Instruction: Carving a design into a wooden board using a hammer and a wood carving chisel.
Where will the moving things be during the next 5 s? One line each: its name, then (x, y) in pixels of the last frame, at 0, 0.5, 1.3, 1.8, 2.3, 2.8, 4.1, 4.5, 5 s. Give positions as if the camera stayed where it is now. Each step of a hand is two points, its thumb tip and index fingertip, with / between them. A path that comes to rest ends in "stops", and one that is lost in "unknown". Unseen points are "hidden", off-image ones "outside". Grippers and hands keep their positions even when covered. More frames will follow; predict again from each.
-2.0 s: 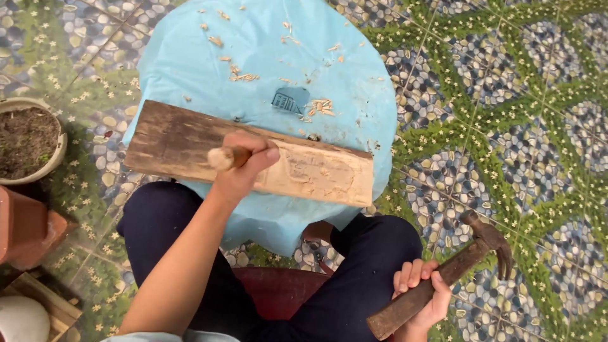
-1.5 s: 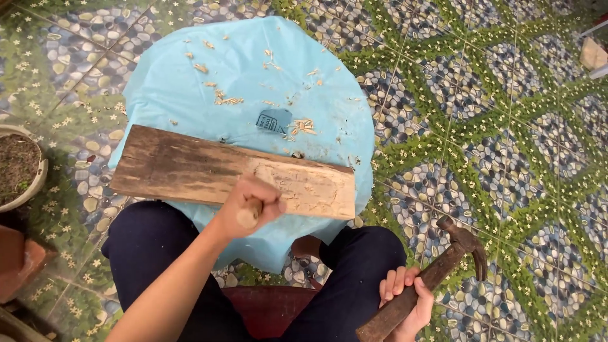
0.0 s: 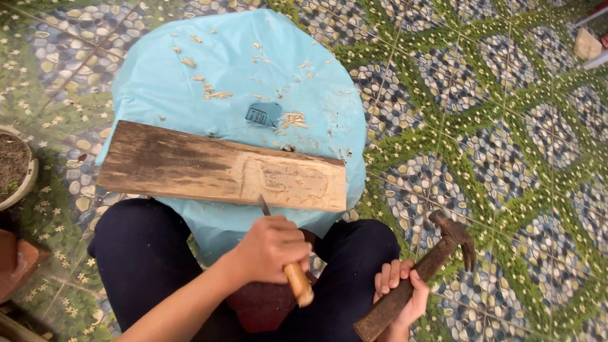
wood chisel with wooden handle: (284, 253) (279, 234) (240, 210) (244, 221) (259, 205) (269, 201) (258, 201) (248, 178) (259, 191)
left hand: (302, 252)/(291, 261) (296, 233)/(274, 236) (277, 201)/(241, 219) (276, 208)/(243, 224) (292, 208)/(254, 207) (297, 219)/(260, 203) (287, 210)/(249, 199) (283, 196)/(242, 187) (293, 212)/(256, 204)

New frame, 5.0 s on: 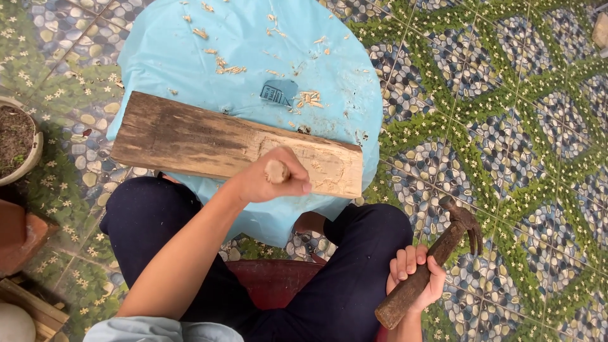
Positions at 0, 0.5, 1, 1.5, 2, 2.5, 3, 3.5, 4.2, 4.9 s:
wood chisel with wooden handle: (280, 169) (285, 181) (275, 166) (271, 168) (259, 164) (278, 171) (299, 194) (290, 210) (310, 201) (326, 192)
claw hammer with dark wooden handle: (429, 261) (430, 261) (431, 261) (432, 262) (395, 259) (425, 233) (428, 232) (425, 242) (402, 228) (398, 228)
left hand: (315, 192)/(277, 182) (315, 193)/(277, 185) (313, 179)/(273, 173) (308, 177)/(266, 175) (300, 174)/(261, 169) (312, 178)/(274, 170) (330, 184)/(293, 201) (322, 190)/(294, 214) (342, 186)/(310, 206) (365, 195)/(324, 199)
right hand: (429, 258)/(420, 264) (429, 257)/(420, 265) (430, 258)/(421, 264) (429, 258)/(421, 265) (376, 262)/(371, 265) (411, 239)/(407, 246) (416, 239)/(411, 244) (416, 241)/(410, 246) (398, 221)/(391, 225) (395, 218)/(388, 222)

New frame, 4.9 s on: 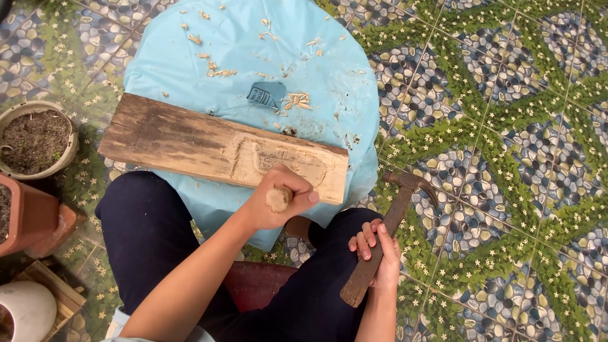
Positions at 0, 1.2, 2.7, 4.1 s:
wood chisel with wooden handle: (281, 192) (302, 213) (377, 242) (376, 223)
left hand: (322, 197)/(279, 200) (330, 192)/(305, 223) (388, 244)/(379, 249) (387, 225)/(381, 232)
right hand: (379, 226)/(372, 230) (379, 226)/(373, 228) (387, 224)/(381, 215) (400, 223)/(389, 228)

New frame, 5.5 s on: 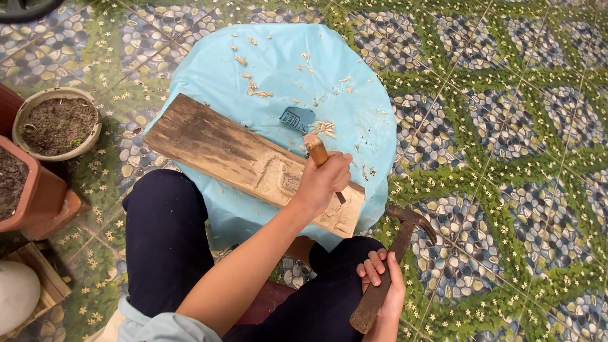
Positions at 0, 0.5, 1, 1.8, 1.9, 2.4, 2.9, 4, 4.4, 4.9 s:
wood chisel with wooden handle: (325, 167) (329, 166) (342, 161) (336, 160) (333, 154) (335, 149) (336, 146) (368, 170) (352, 150) (356, 148)
left hand: (353, 161)/(327, 176) (355, 159)/(329, 175) (371, 160)/(335, 172) (364, 155)/(332, 166) (364, 153)/(333, 166) (362, 144)/(333, 158) (362, 143)/(335, 156) (371, 176)/(359, 186) (365, 150)/(349, 166) (368, 148)/(353, 162)

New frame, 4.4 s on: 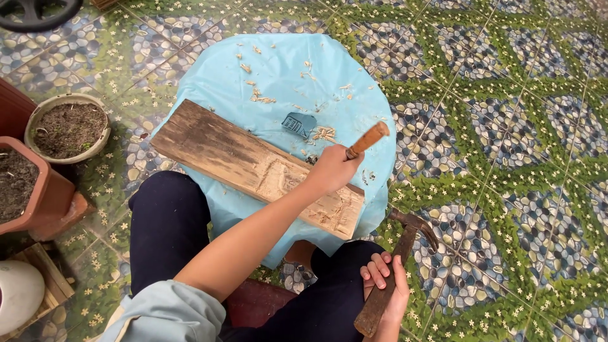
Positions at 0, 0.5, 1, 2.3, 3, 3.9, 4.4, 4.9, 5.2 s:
wood chisel with wooden handle: (350, 154) (354, 152) (359, 155) (317, 188) (316, 200) (319, 203) (318, 195) stops
claw hammer with dark wooden handle: (393, 272) (392, 272) (392, 272) (390, 270) (392, 271) (398, 272) (408, 282) (408, 279) (407, 276)
left hand: (363, 154)/(347, 169) (366, 153)/(351, 166) (365, 162)/(353, 171) (314, 188)/(307, 189) (309, 196)/(313, 187) (313, 199)/(316, 196) (309, 186)/(312, 190) (304, 178)/(311, 186) (305, 183)/(315, 183)
right hand: (397, 256)/(389, 262) (396, 255)/(388, 261) (396, 256)/(388, 261) (396, 256)/(388, 261) (398, 255)/(390, 260) (405, 260)/(397, 264) (420, 270)/(409, 274) stops

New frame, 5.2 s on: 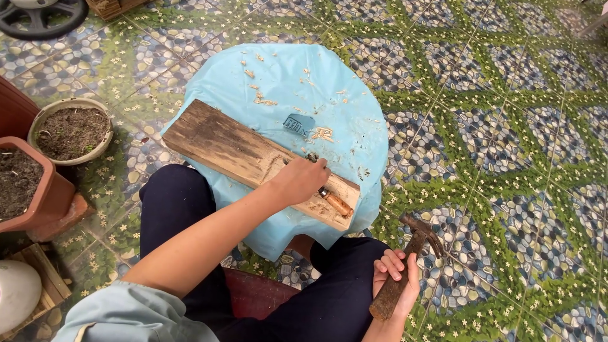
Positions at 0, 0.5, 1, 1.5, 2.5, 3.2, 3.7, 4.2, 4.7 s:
wood chisel with wooden handle: (320, 190) (317, 166) (226, 195) (247, 194) (209, 192) (193, 191) (218, 189) (226, 174) (242, 181)
left hand: (307, 179)/(316, 179) (308, 165)/(333, 142) (250, 186)/(264, 195) (255, 191)/(263, 188) (222, 172)/(216, 202) (210, 174)/(201, 199) (236, 172)/(233, 199) (236, 169)/(233, 185) (240, 178)/(259, 195)

